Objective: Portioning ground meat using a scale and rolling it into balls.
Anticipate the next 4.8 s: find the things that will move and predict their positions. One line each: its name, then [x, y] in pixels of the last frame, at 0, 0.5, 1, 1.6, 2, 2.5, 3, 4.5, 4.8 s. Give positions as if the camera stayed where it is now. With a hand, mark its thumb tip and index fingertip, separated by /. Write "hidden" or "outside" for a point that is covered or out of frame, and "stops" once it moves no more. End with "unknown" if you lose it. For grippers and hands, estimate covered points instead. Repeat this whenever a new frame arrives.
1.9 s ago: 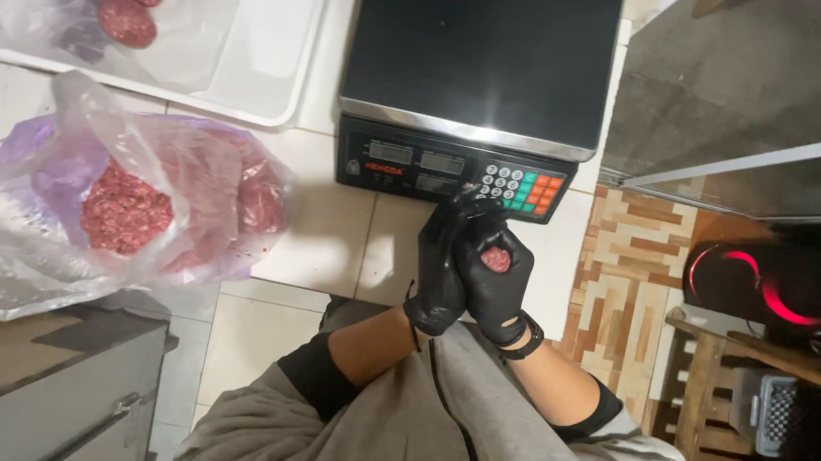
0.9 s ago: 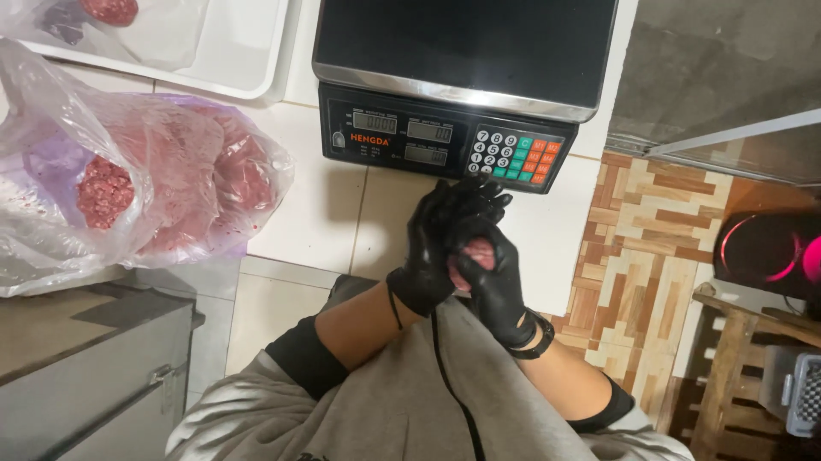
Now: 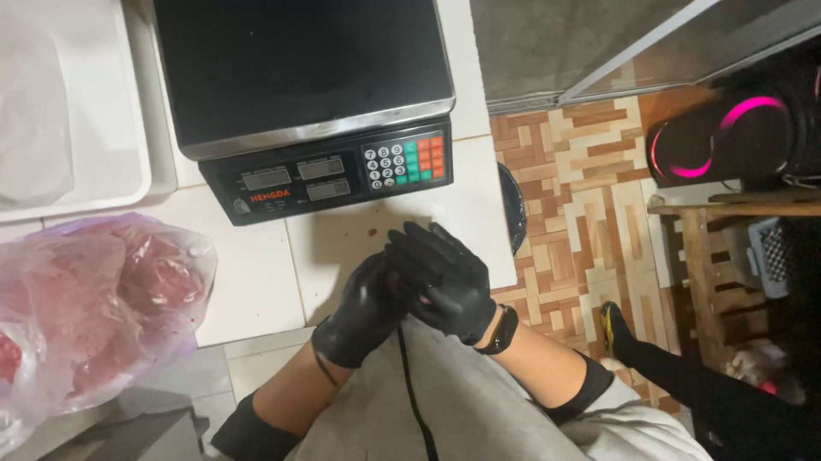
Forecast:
ball of ground meat: [408, 284] [400, 274] [393, 264] [392, 278] [392, 289] [386, 297] [380, 304] hidden hidden
left hand: [376, 243]/[362, 230] [380, 255]/[407, 241] [398, 275]/[394, 248] [382, 261]/[396, 235] [356, 250]/[390, 238] [371, 275]/[389, 244] [343, 266]/[384, 249] [393, 262]/[397, 249] [387, 264]/[362, 265]
right hand: [395, 293]/[388, 261] [383, 303]/[372, 268] [398, 301]/[383, 271] [379, 320]/[360, 286] [376, 315]/[352, 279] [369, 286]/[363, 237] [359, 348]/[332, 329] [339, 328]/[311, 307] [336, 341]/[304, 327]

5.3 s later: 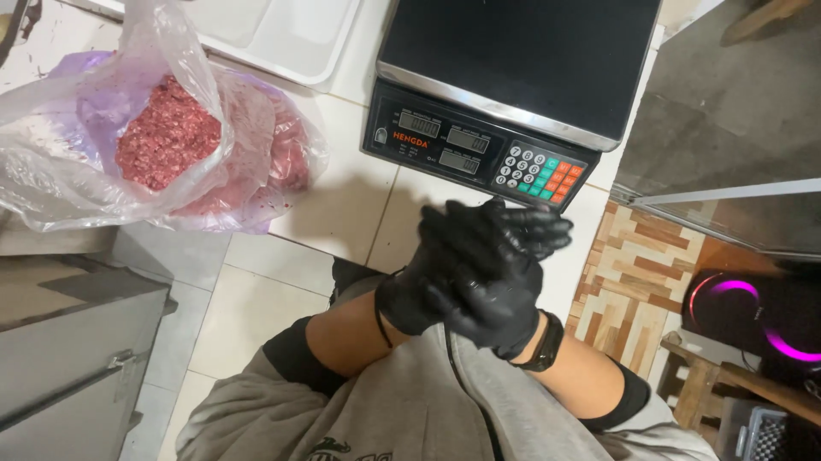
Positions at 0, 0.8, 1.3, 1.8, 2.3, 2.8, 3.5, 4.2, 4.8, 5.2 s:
ball of ground meat: hidden [413, 227] [343, 199] [328, 208] [363, 228] [324, 48] [146, 4] [141, 16] stops
left hand: [475, 213]/[451, 194] [373, 197]/[424, 183] [291, 163]/[331, 158] [286, 149]/[332, 134] [359, 197]/[388, 179] [180, 181]/[211, 174] [144, 226]/[176, 214] [95, 215]/[135, 199] [95, 225]/[136, 209] [96, 218]/[134, 203]
right hand: [455, 263]/[446, 225] [377, 285]/[352, 257] [305, 210]/[283, 176] [289, 193]/[286, 179] [291, 232]/[269, 189] outside/[297, 9] outside [106, 13]/outside [74, 25]/[72, 2] [65, 28]/[87, 11]

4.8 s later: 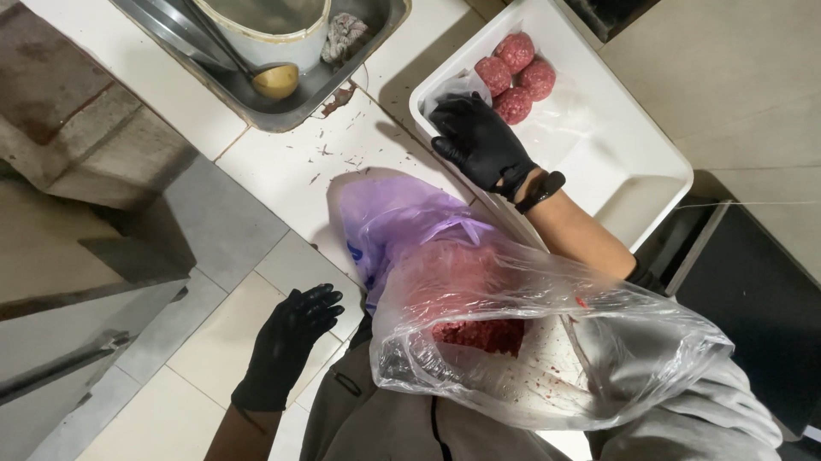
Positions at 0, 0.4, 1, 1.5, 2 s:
clear plastic bag of ground meat: [485, 330] [485, 330] [485, 330] [493, 354] [528, 404]
left hand: [292, 294]/[330, 288] [296, 287]/[331, 282] outside/[497, 451] [404, 337]/[399, 331] outside/[387, 422]
right hand: [433, 144]/[430, 114] [417, 134]/[430, 122] outside/[707, 370] [640, 399]/[632, 394] outside

